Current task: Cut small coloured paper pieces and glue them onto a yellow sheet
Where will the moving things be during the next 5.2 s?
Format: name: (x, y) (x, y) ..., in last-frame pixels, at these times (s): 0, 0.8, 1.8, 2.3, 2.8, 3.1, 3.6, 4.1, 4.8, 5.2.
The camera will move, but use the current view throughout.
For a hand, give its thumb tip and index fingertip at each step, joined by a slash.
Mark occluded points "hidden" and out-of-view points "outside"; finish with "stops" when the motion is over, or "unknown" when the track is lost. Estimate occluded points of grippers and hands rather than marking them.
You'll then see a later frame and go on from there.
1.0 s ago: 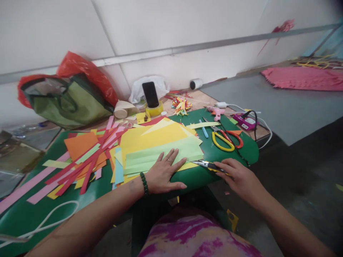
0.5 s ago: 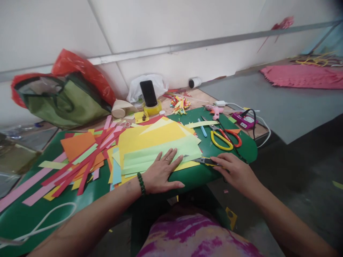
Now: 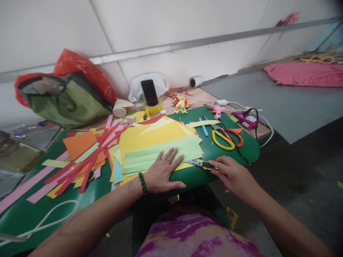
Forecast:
yellow and black utility knife: (207, 165) (196, 168) (191, 170) (190, 169) (183, 172) (176, 174) (171, 175) (158, 181) (150, 185) (148, 192)
large light green paper sheet: (160, 154) (157, 157) hidden hidden (154, 158) (150, 160) (147, 162) (140, 166) (135, 171) (135, 179)
right hand: (213, 168)/(206, 163) (203, 171)/(199, 166) (198, 173)/(194, 168) (197, 171)/(191, 167) (188, 175)/(184, 169) (183, 176)/(179, 171) (179, 177)/(174, 171) (167, 183)/(163, 177) (159, 185)/(156, 180) (160, 190)/(156, 186)

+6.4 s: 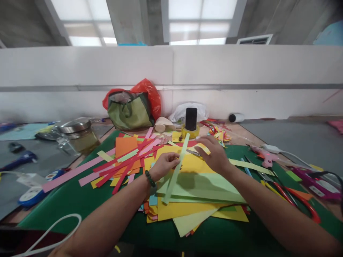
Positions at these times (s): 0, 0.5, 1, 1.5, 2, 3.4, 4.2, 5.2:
yellow and black utility knife: (202, 156) (203, 157) (205, 159) (207, 162) stops
light green paper strip: (177, 168) (192, 178) (184, 163) (186, 176) (186, 177) (184, 158) (185, 164) (183, 162)
left hand: (183, 161)/(180, 162) (186, 156)/(184, 156) (194, 167)/(191, 172) (182, 179)/(181, 184) (186, 182)/(185, 183) (178, 161)/(184, 159) (189, 159)/(183, 168) (182, 152)/(180, 156)
right hand: (195, 150)/(193, 148) (195, 155)/(189, 156) (196, 153)/(192, 149) (188, 179)/(186, 172) (191, 177)/(191, 180) (185, 169)/(193, 170) (182, 170)/(190, 176) (183, 173)/(191, 175)

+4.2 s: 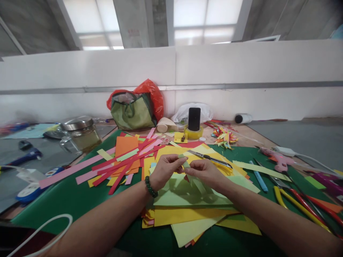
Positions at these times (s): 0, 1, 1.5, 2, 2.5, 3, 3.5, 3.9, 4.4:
light green paper strip: (186, 163) (184, 162) (181, 156) (179, 156) (179, 165) (184, 167) (187, 164) (188, 168) (189, 171)
left hand: (190, 158)/(183, 168) (182, 150)/(181, 155) (172, 142)/(170, 148) (168, 139)/(164, 146) (172, 144)/(169, 148) (188, 158)/(181, 165) (188, 159)/(186, 167) (189, 163)/(187, 172) (191, 165)/(187, 174)
right hand: (182, 169)/(191, 177) (183, 173)/(192, 177) (186, 167)/(194, 171) (185, 170)/(193, 173) (196, 165)/(180, 163) (184, 169)/(193, 179) (185, 168)/(192, 176) (187, 168)/(195, 176) (187, 169)/(191, 176)

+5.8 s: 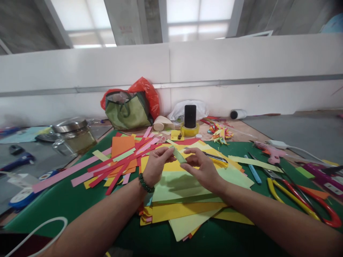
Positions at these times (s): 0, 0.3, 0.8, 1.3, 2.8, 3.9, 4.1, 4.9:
yellow and black utility knife: (207, 156) (207, 156) (207, 156) (211, 145) (202, 152) (191, 159) stops
light green paper strip: (180, 156) (180, 157) (177, 156) (172, 152) (172, 149) (183, 156) stops
left hand: (177, 148)/(175, 154) (178, 149)/(176, 156) (176, 147)/(174, 153) (168, 143)/(168, 149) (173, 144)/(170, 151) (180, 148)/(179, 153) (178, 147)/(176, 152) (179, 150)/(181, 156)
right hand: (180, 165)/(184, 156) (179, 167)/(186, 162) (188, 154)/(189, 157) (208, 152)/(210, 149) (206, 156)/(200, 148) (180, 163)/(186, 157) (182, 161)/(185, 157) (181, 162)/(184, 164)

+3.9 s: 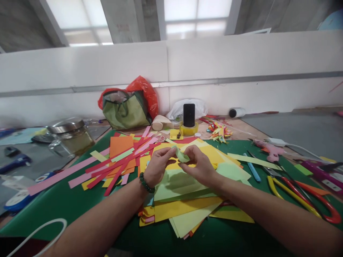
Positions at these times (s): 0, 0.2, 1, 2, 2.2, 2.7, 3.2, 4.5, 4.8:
light green paper strip: (182, 156) (180, 153) (179, 154) (178, 159) (178, 163) (172, 155) (175, 154) (177, 158) (179, 158)
left hand: (179, 147)/(178, 153) (176, 146)/(175, 151) (178, 149)/(179, 155) (178, 151)/(172, 156) (176, 148)/(169, 154) (164, 139)/(160, 144) (166, 140)/(163, 143) (179, 153)/(176, 154) (179, 156)/(179, 155)
right hand: (179, 163)/(185, 156) (181, 161)/(184, 156) (180, 161)/(183, 164) (183, 153)/(183, 152) (177, 171)/(177, 163) (180, 169)/(180, 159) (183, 168)/(182, 159) (181, 166)/(182, 169) (181, 166)/(182, 169)

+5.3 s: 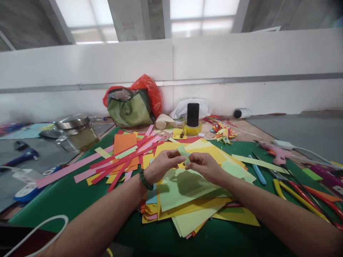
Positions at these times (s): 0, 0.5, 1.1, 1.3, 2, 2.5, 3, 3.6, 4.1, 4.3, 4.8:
yellow and black utility knife: hidden hidden hidden hidden hidden hidden (202, 160) (211, 143) (211, 147) (205, 152) (203, 153)
light green paper strip: (184, 154) (183, 157) (184, 164) (184, 163) (183, 164) (182, 157) (179, 150) (176, 142) (172, 136) (174, 138) (176, 141)
left hand: (187, 157)/(188, 156) (188, 156)/(186, 159) (189, 158)/(187, 159) (189, 158)/(187, 158) (186, 155)/(184, 158) (184, 151)/(183, 152) (178, 151)/(179, 151) (173, 144)/(175, 144) (169, 140)/(170, 138) (171, 141)/(173, 140) (175, 146)/(177, 144)
right hand: (186, 165)/(189, 169) (187, 167)/(189, 172) (185, 171)/(188, 173) (187, 172)/(191, 174) (185, 169)/(189, 173) (183, 163)/(186, 156) (201, 158)/(204, 153) (215, 152)/(211, 146) (217, 152)/(202, 143) (212, 157)/(198, 148) (209, 157)/(198, 148)

